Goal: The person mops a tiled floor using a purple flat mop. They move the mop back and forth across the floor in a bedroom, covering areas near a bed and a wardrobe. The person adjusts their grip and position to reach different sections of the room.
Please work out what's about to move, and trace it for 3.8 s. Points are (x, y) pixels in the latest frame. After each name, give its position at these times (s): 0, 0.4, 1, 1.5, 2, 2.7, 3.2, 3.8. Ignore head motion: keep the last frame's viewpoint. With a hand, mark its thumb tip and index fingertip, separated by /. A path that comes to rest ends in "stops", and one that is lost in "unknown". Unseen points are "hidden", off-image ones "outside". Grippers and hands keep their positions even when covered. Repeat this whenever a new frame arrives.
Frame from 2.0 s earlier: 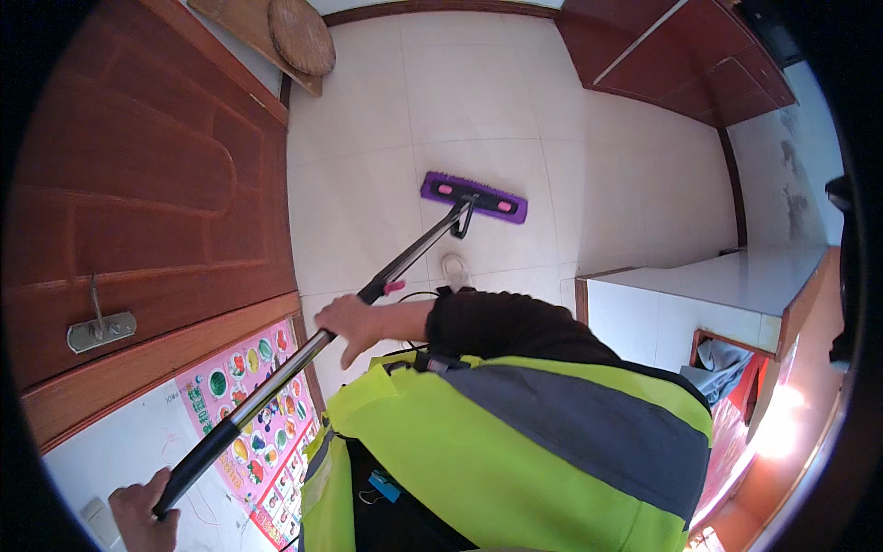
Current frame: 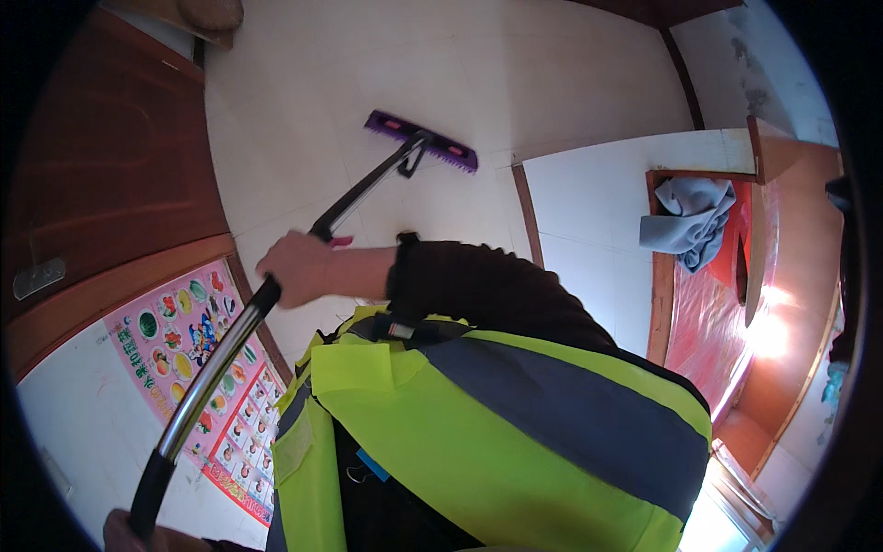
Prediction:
purple flat mop: (422, 139) (542, 87) (403, 167) (209, 236) (128, 88) (143, 101) (169, 203) (111, 98)
right hand: (289, 296)/(275, 282) (443, 150)/(444, 140) (319, 293)/(310, 284) (258, 333)/(246, 335) (190, 137)/(182, 139) (200, 212)/(196, 220) (191, 348)/(182, 361) (167, 136)/(162, 141)

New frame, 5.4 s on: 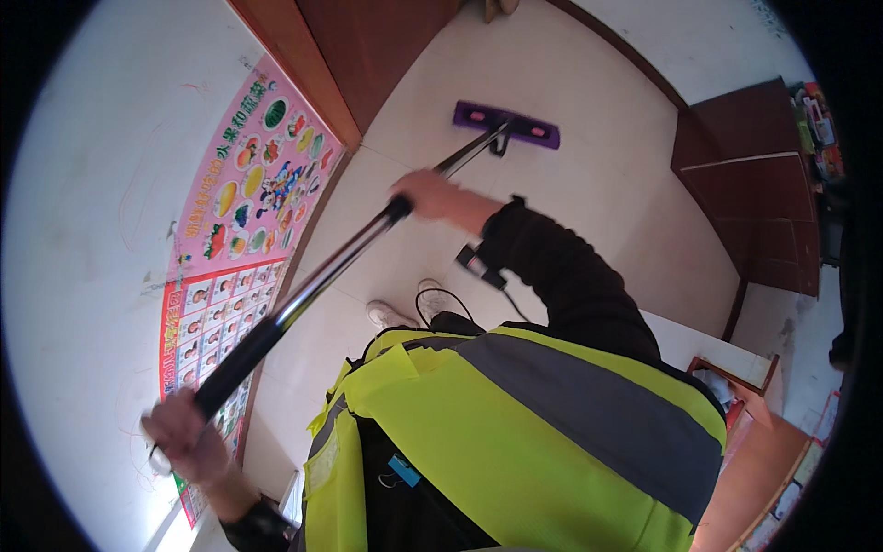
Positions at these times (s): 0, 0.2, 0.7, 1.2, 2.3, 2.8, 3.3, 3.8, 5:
purple flat mop: (506, 124) (521, 122) (420, 248) (403, 350) (649, 237) (540, 353) (488, 454) (584, 409) (406, 518)
left hand: (158, 469)/(163, 454) (322, 325)/(308, 324) (182, 540)/(188, 540) unknown
right hand: (399, 217)/(386, 213) (480, 169)/(479, 160) (343, 360)/(333, 351) (306, 447)/(291, 447) (541, 254)/(555, 220) (407, 356)/(403, 339) (364, 451)/(358, 449) (499, 359)/(498, 353) (343, 492)/(335, 489)

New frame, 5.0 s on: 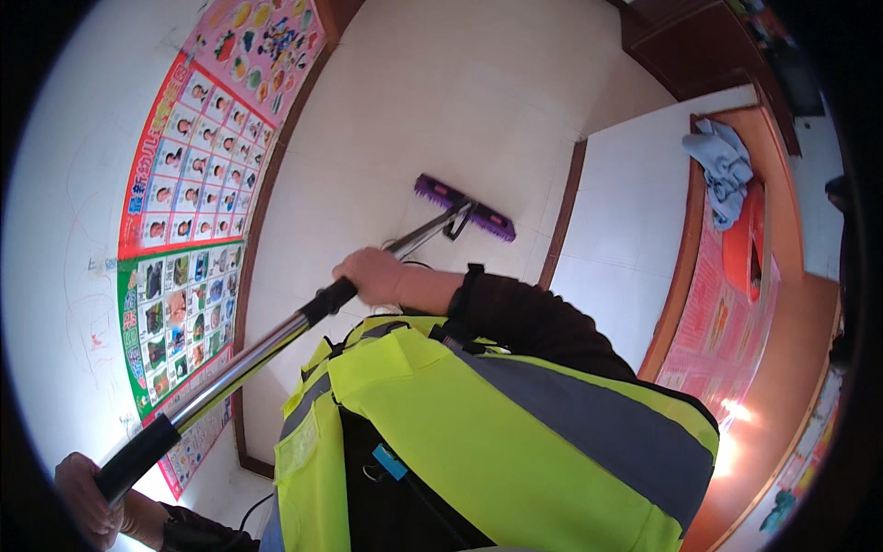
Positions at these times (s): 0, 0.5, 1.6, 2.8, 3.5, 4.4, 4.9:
purple flat mop: (465, 207) (470, 46) (305, 233) (263, 50) (207, 258) (275, 81) (292, 291)
right hand: (360, 287)/(347, 285) (437, 116)/(437, 102) (272, 330)/(263, 331) (261, 161)/(250, 157) (212, 392)/(195, 385) (273, 163)/(272, 156) (246, 368)/(235, 355)

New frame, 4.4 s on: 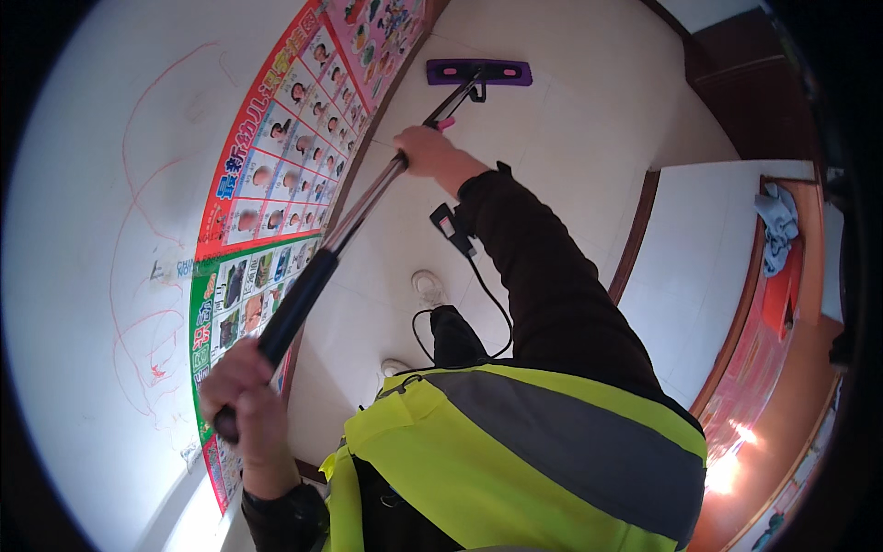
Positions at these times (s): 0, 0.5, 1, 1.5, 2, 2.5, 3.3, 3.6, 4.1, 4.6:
purple flat mop: (479, 73) (490, 333) (511, 425) (626, 345) (561, 459) (521, 510) (644, 433) (620, 472) (513, 545) (481, 544)
left hand: (250, 395)/(245, 404) outside unknown
right hand: (404, 161)/(403, 152) (361, 397)/(345, 381) (365, 469)/(356, 461) (505, 321)/(509, 310) (437, 459)/(425, 450) (407, 535)/(395, 534) (554, 385)/(557, 382) (524, 434)/(526, 430) (426, 539)/(424, 533) (419, 505)/(413, 505)

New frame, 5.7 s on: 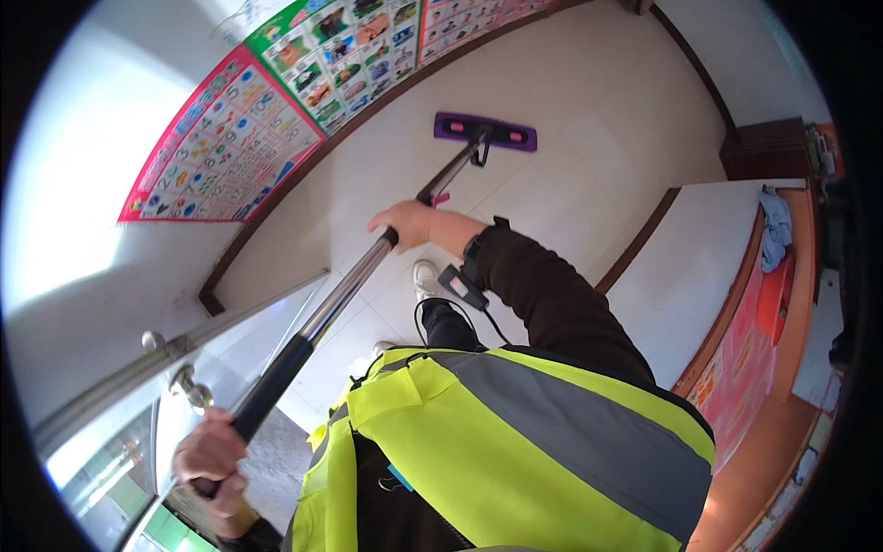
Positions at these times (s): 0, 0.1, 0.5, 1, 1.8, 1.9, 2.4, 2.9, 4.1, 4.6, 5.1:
purple flat mop: (484, 132) (470, 177) (431, 256) (470, 54) (446, 64) (435, 77) (318, 192) (358, 139) (451, 67) (318, 198) (272, 267)
left hand: (246, 477)/(222, 475) (214, 529)/(192, 522) outside (339, 249)/(318, 254) (302, 294)/(294, 304) (275, 348)/(271, 356) (278, 550)/(276, 546) (264, 502)/(237, 473) (343, 311)/(336, 273) (314, 526)/(297, 504) outside
right hand: (399, 253)/(370, 230) (375, 304)/(342, 277) (328, 370)/(313, 361) (454, 117)/(451, 110) (415, 143)/(415, 144) (393, 164)/(392, 167) (290, 346)/(293, 343) (282, 304)/(287, 306) (399, 160)/(403, 172) (298, 356)/(309, 362) (290, 374)/(272, 372)

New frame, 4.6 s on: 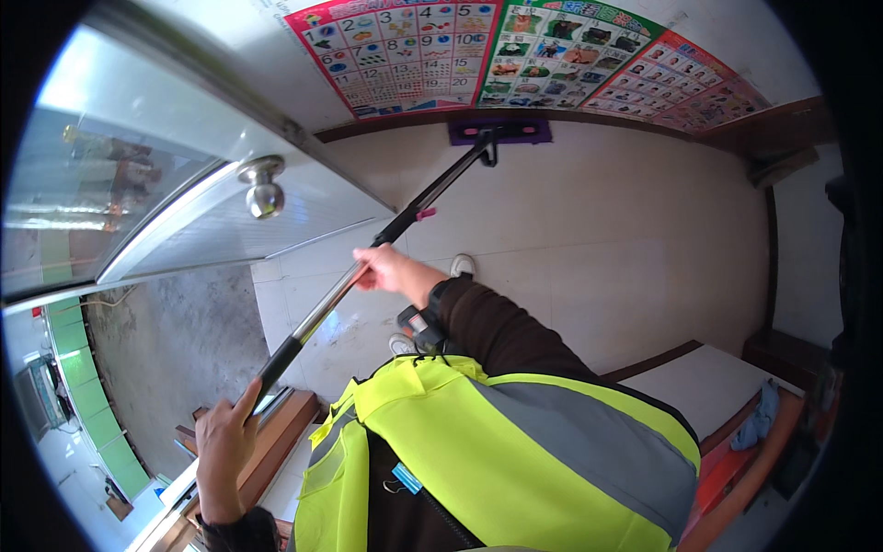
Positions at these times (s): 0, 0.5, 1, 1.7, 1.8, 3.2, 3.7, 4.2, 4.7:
purple flat mop: (498, 132) (433, 148) (482, 231) (578, 135) (577, 135) (483, 330) (479, 321) (448, 349) (480, 281)
left hand: (254, 421)/(256, 386) (201, 480)/(192, 437) (156, 496)/(156, 459) (255, 418)/(285, 380) (260, 416)/(293, 376) (78, 383)/(50, 326) (69, 366)/(53, 318) (133, 438)/(99, 406) (112, 496)/(80, 461)
right hand: (353, 251)/(357, 264) (337, 260)/(321, 246) (357, 325)/(346, 316) (474, 213)/(465, 193) (473, 212)/(464, 192) (382, 319)/(382, 300) (389, 316)/(389, 297) (401, 337)/(395, 324) (377, 293)/(372, 283)

